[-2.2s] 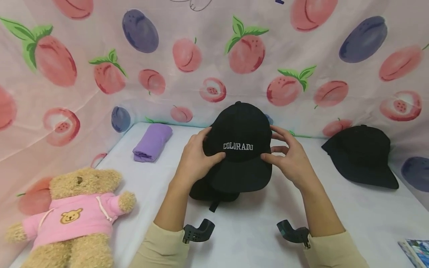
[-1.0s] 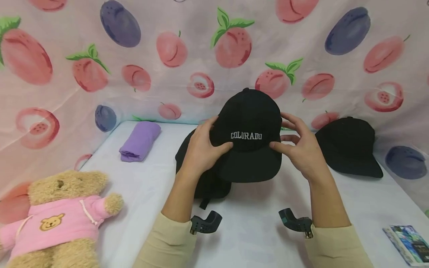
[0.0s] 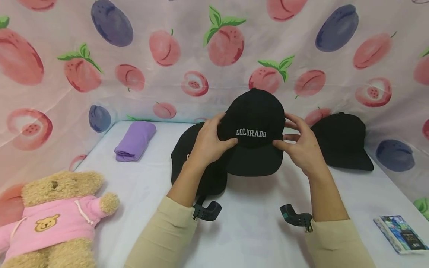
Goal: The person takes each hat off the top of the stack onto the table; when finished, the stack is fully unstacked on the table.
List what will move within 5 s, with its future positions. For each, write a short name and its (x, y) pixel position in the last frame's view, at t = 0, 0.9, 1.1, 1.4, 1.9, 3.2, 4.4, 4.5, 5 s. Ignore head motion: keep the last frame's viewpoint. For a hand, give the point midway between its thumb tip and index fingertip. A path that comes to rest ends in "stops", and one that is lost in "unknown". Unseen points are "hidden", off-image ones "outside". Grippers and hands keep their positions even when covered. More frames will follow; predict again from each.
black COLORADO baseball cap: (252, 132) (262, 135) (263, 135) (265, 136) (271, 139) (279, 142) (281, 143) stops
left hand: (232, 126) (243, 128) (245, 129) (247, 130) (253, 134) (259, 143) (264, 157) (263, 159) (263, 165)
right hand: (280, 127) (287, 130) (289, 130) (290, 131) (295, 134) (295, 139) (298, 143) (298, 143) unknown

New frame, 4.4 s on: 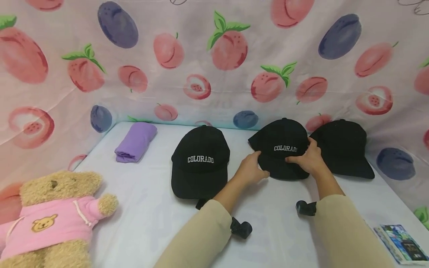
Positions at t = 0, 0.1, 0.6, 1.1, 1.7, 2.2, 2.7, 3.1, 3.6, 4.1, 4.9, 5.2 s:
black COLORADO baseball cap: (282, 148) (282, 148) (284, 147) (285, 146) (286, 144) stops
left hand: (265, 161) (264, 163) (264, 170) (268, 178) (257, 172) (226, 158) (195, 145) (187, 151) (185, 154) stops

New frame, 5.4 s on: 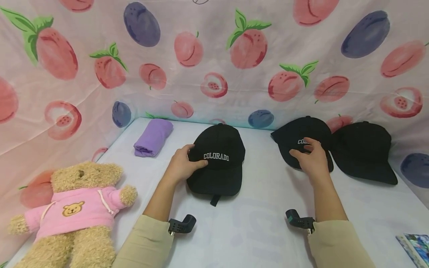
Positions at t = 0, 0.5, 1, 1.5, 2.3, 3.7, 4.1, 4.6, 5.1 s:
right hand: (300, 143) (287, 142) (275, 143) (269, 145) (258, 149) (235, 159) (235, 159) (237, 157) (239, 152)

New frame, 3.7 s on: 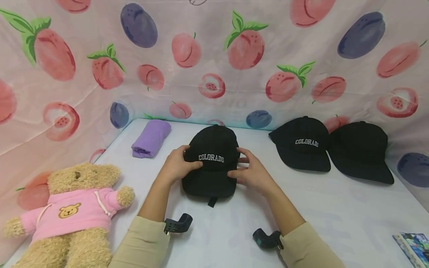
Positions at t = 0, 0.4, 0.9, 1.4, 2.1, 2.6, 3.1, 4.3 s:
black COLORADO baseball cap: (212, 160) (212, 159) (213, 158) (215, 155) (217, 150) (220, 146) (225, 142) (239, 139)
left hand: (196, 154) (196, 154) (198, 152) (198, 150) (200, 144) (203, 139) (208, 136) (221, 133)
right hand: (233, 160) (233, 159) (235, 157) (236, 153) (239, 147) (244, 142) (249, 139) (263, 136)

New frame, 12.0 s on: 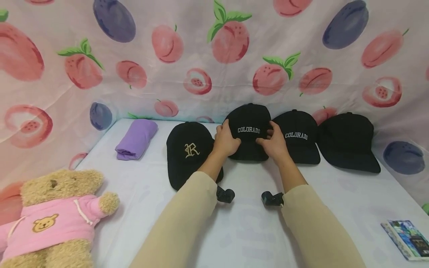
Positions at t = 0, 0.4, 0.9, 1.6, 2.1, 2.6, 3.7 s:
left hand: (234, 128) (235, 129) (236, 133) (235, 140) (233, 140) (231, 143) (209, 141)
right hand: (265, 129) (264, 129) (263, 130) (260, 132) (256, 132) (250, 133) (235, 135)

